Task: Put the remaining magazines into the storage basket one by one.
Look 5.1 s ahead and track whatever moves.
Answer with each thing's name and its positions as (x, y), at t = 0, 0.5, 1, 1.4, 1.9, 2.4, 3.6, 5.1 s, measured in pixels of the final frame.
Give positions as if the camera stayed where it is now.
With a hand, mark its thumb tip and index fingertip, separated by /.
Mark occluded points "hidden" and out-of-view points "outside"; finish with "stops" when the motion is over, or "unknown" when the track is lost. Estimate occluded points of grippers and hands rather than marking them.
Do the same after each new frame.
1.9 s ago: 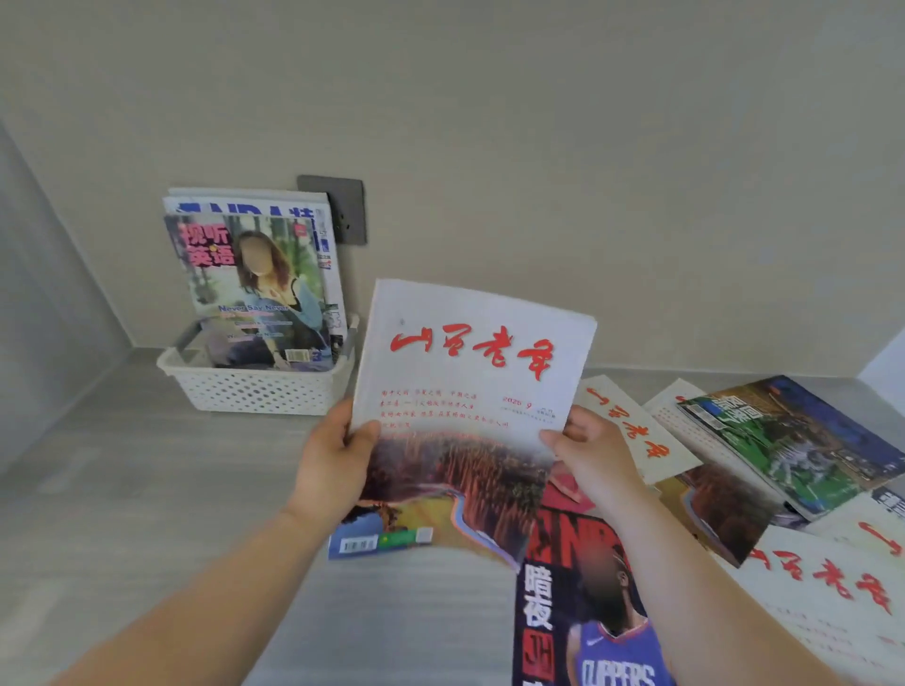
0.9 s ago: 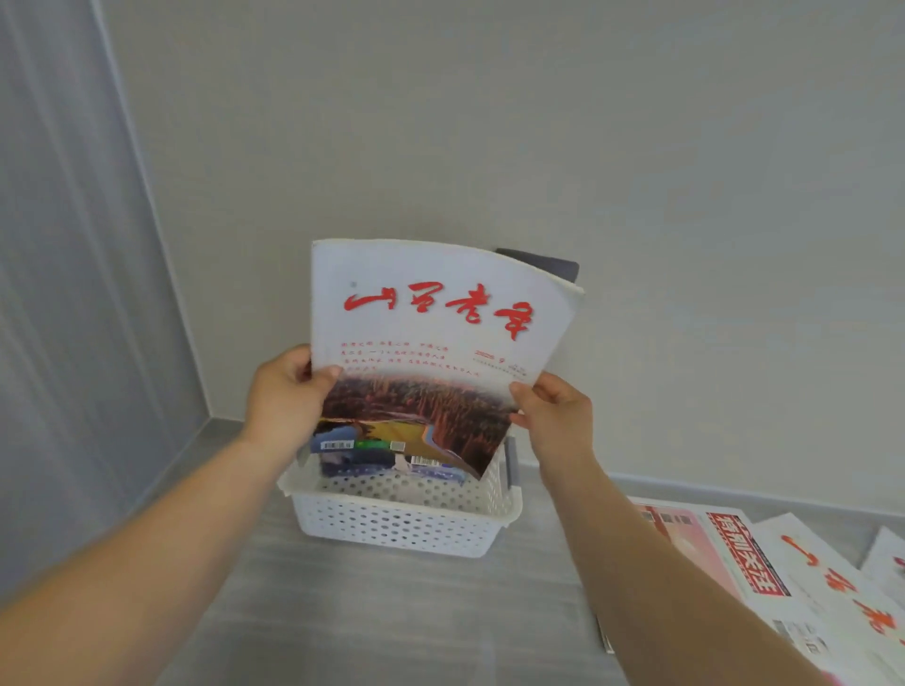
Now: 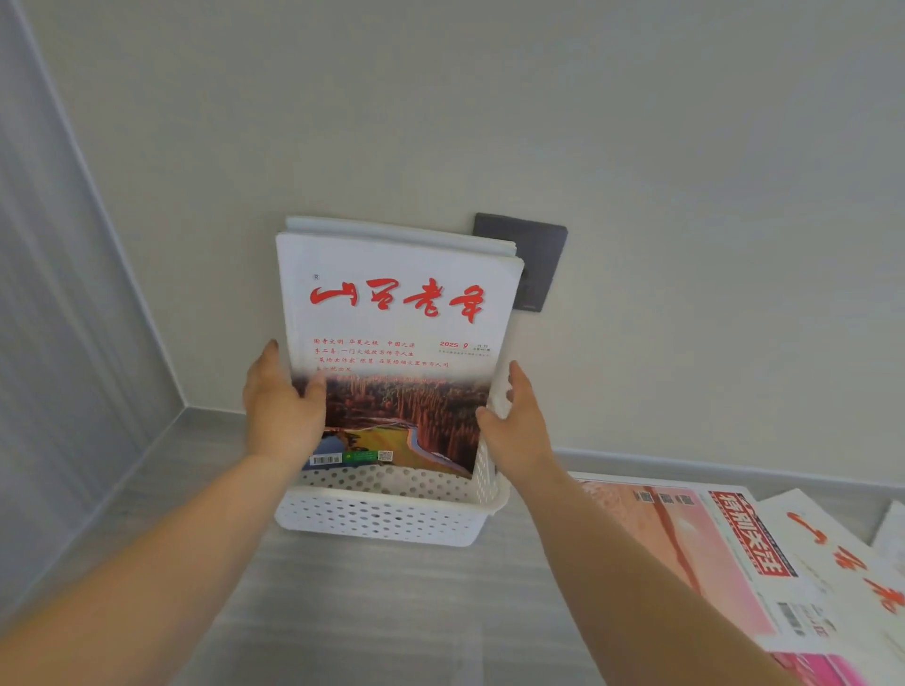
white magazine with forest cover: (396, 361) (342, 359) stops
Special Focus magazine with peach cover: (686, 554) (686, 554) (696, 569) (683, 585) (711, 544) (499, 353) (397, 368) (356, 374)
white and pink magazine: (834, 587) (834, 587) (834, 587) (834, 587) (834, 587) (834, 587) (834, 587) (807, 619)
left hand: (316, 371)/(291, 343) (560, 520)/(571, 514) (649, 521)/(611, 468) (636, 533)/(599, 487) (649, 531)/(652, 550) (385, 388)/(389, 372) (308, 361)/(307, 335) (724, 597)/(674, 531)
right hand: (479, 404)/(501, 355) (775, 624)/(812, 599) (782, 638)/(827, 611) (791, 640)/(822, 609) (742, 621)/(755, 576) (586, 455)/(589, 454) (446, 426)/(469, 366) outside

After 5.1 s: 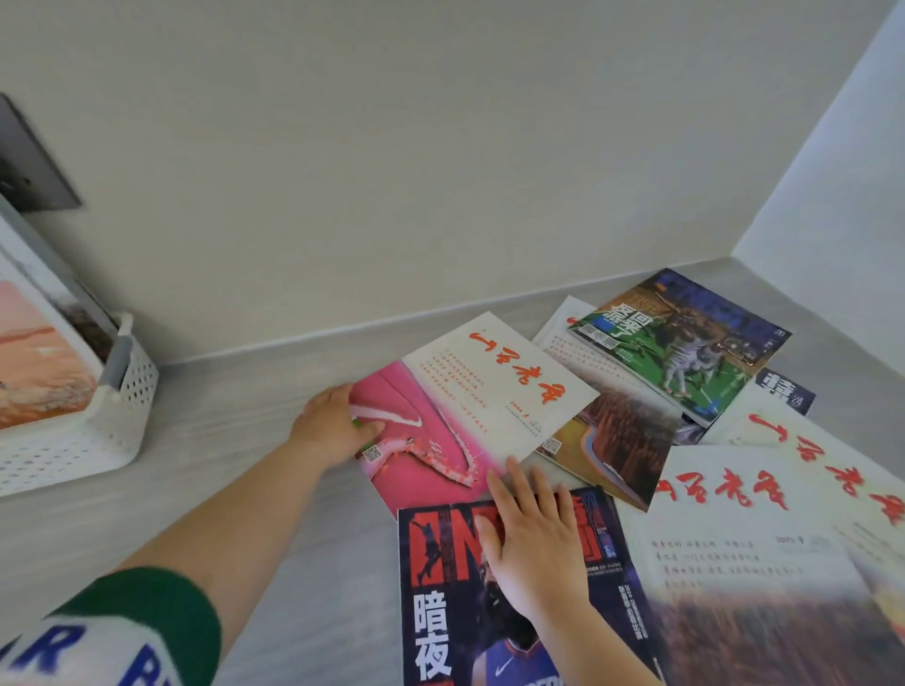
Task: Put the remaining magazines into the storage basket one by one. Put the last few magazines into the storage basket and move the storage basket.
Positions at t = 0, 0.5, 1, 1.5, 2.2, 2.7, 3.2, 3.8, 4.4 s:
white and pink magazine: (464, 413) (433, 417) (385, 356) (135, 317) outside outside outside outside outside
NBA magazine with Clippers player cover: (516, 622) (516, 622) (516, 622) (516, 622) (516, 622) (516, 622) (516, 622) (516, 622) outside
left hand: (382, 422)/(353, 383) (364, 420)/(344, 426) (257, 357)/(269, 343) outside outside outside outside outside/(317, 647) outside/(382, 676)
right hand: (479, 505)/(489, 455) (477, 506)/(489, 457) (481, 490)/(511, 434) (144, 394)/(105, 364) outside (29, 333)/(57, 267) (88, 373)/(109, 311) (531, 625)/(562, 559) (576, 660)/(609, 586)

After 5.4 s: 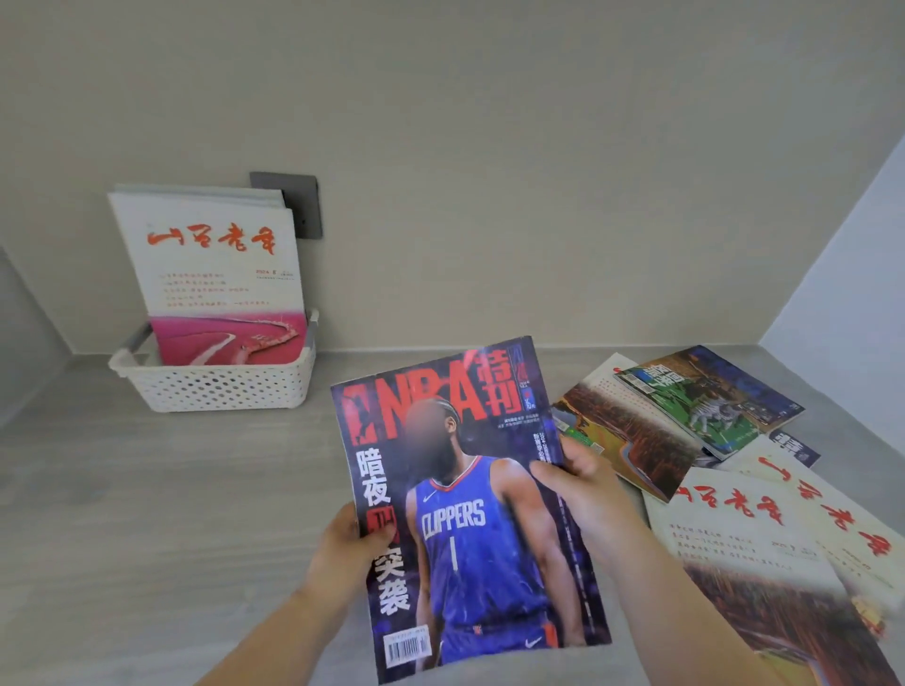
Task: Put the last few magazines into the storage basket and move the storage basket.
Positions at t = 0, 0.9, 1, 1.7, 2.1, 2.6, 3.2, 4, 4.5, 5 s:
NBA magazine with Clippers player cover: (464, 509) (210, 265) (220, 282) (243, 307) (245, 307) (219, 308) stops
NBA magazine with green court cover: (710, 399) (710, 399) (710, 399) (710, 399) (710, 399) (710, 399) (710, 399) (697, 406) (694, 398) (663, 395)
left hand: (390, 537)/(388, 512) (107, 282)/(110, 265) (124, 298)/(125, 283) (164, 277)/(140, 251) (163, 287)/(139, 258) (309, 359)/(319, 358) (573, 468)/(596, 467) (664, 398)/(628, 373) (643, 386)/(621, 383) (610, 381)/(600, 376)
right hand: (527, 472)/(511, 454) (268, 279)/(259, 268) (274, 291)/(262, 279) (258, 294)/(273, 271) (252, 294)/(270, 275) (444, 358)/(443, 341) (740, 482)/(751, 463) (748, 470)/(752, 462) (735, 480)/(753, 459) (733, 479)/(743, 454)

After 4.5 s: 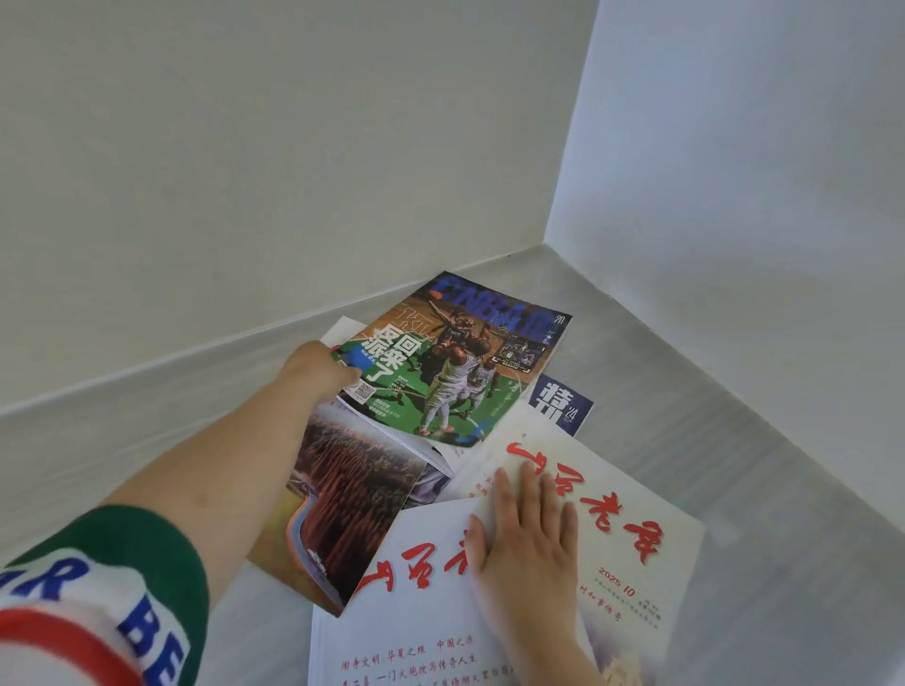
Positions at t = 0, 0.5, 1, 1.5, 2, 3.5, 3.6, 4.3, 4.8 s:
NBA magazine with green court cover: (450, 358) (374, 386) (362, 404) (357, 335) (239, 341) outside outside outside outside
left hand: (361, 371)/(336, 371) (256, 407)/(247, 399) (257, 451)/(260, 433) (252, 390)/(245, 375) outside outside outside outside outside
right hand: (472, 506)/(503, 453) (461, 515)/(483, 456) (455, 535)/(459, 478) (455, 535)/(459, 479) (331, 397)/(304, 414) outside outside outside outside

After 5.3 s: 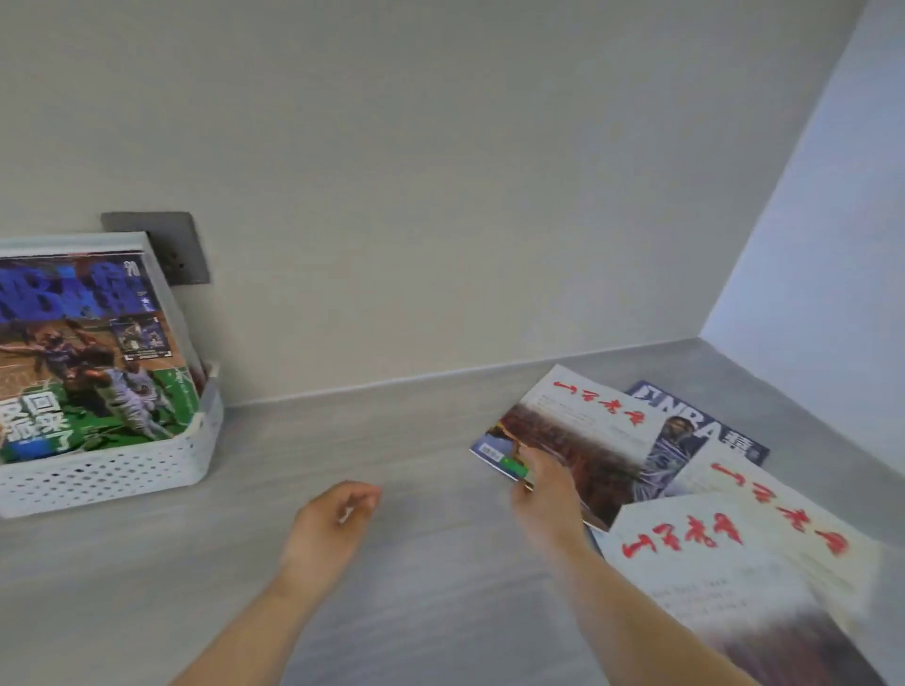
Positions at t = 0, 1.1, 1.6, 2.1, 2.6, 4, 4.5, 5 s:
white magazine with forest cover: (573, 441) (552, 447) (558, 444) (561, 411) (379, 398) (20, 353) outside (41, 358)
left hand: (366, 503)/(381, 502) (538, 467)/(490, 428) (519, 464)/(490, 447) (500, 433)/(501, 418) (234, 445)/(250, 410) outside outside (256, 482)/(265, 486)
right hand: (518, 482)/(514, 448) (674, 550)/(685, 510) (674, 550)/(684, 510) (659, 514)/(662, 489) (437, 416)/(424, 401) (159, 360)/(169, 336) (161, 377)/(183, 334) (452, 464)/(443, 442)

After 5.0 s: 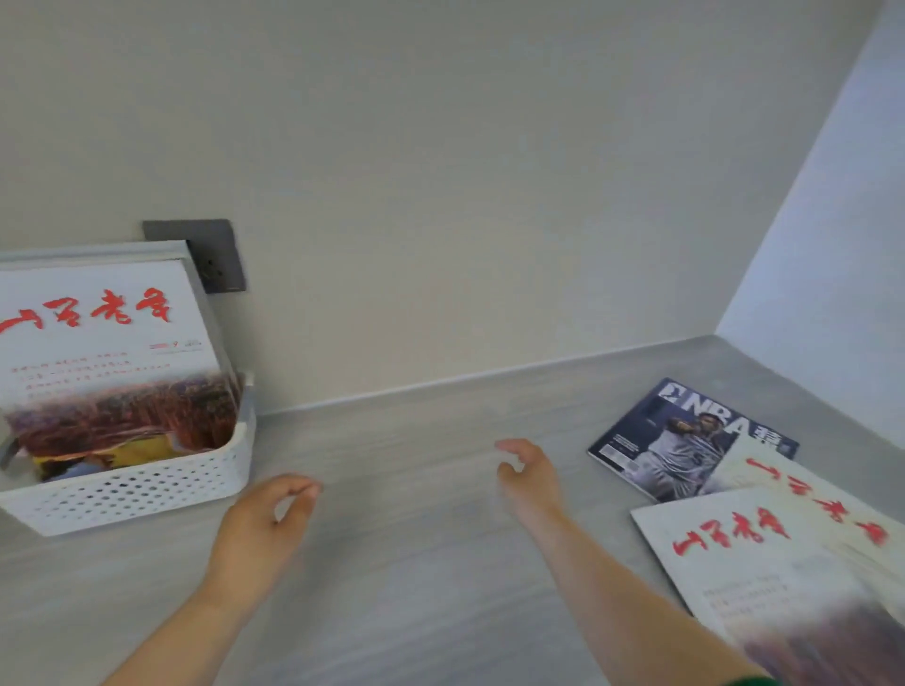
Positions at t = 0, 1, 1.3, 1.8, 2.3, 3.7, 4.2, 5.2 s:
white magazine with forest cover: (771, 594) (819, 597) (789, 564) (510, 463) (21, 314) (51, 357) (98, 364) hidden
left hand: (318, 491)/(330, 494) (732, 577)/(702, 538) (686, 529)/(686, 499) (400, 436)/(409, 407) outside (12, 391)/outside (271, 503)/(284, 488) (721, 499)/(681, 485)
right hand: (502, 466)/(490, 445) (775, 545)/(790, 512) (772, 506)/(789, 484) (561, 427)/(551, 410) (238, 316)/(223, 303) (196, 390)/(215, 329) (451, 468)/(444, 442) (784, 528)/(789, 501)

